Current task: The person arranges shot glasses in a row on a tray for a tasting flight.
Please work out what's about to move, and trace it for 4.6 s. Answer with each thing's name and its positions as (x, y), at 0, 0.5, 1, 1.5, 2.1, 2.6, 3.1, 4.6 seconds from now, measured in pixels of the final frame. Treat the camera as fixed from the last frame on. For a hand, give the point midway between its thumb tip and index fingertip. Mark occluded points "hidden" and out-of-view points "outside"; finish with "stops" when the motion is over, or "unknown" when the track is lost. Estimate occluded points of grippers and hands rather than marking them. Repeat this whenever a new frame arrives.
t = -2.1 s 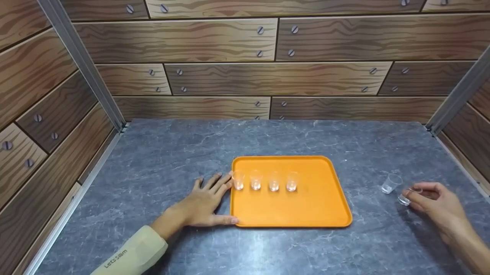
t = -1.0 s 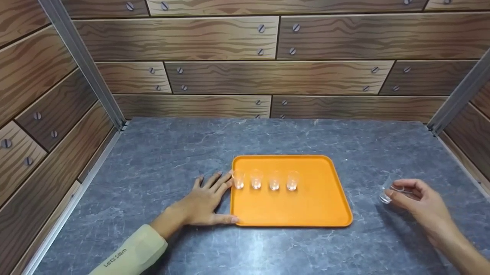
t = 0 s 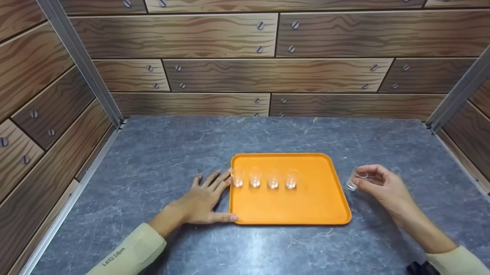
clear shot glass: (355, 180) (341, 181) (326, 180) (316, 180) (311, 180) stops
right hand: (358, 178) (343, 178) (328, 177) (319, 178) (314, 180) (312, 180) (316, 178) (358, 171)

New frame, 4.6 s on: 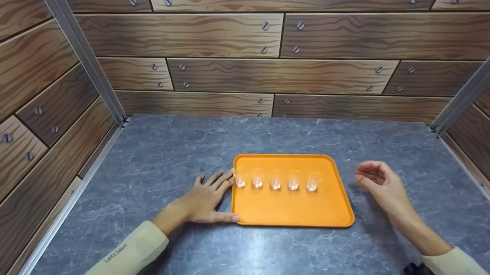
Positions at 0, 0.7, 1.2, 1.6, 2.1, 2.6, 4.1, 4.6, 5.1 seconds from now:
clear shot glass: (394, 184) (394, 184) (394, 184) (394, 184) (394, 184) (393, 184) (392, 186) (385, 183) (371, 181)
right hand: (361, 174) (385, 175) (402, 177) (404, 178) (399, 182) (393, 186) (393, 182) (386, 179) (373, 177)

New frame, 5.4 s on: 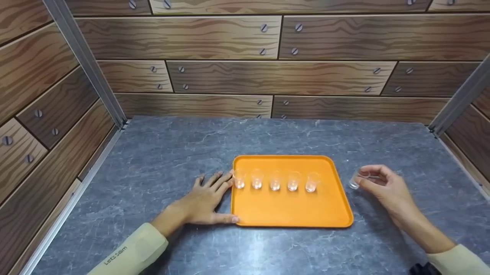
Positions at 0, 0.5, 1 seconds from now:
clear shot glass: (358, 180) (340, 183) (334, 184)
right hand: (361, 176) (342, 180) (336, 183)

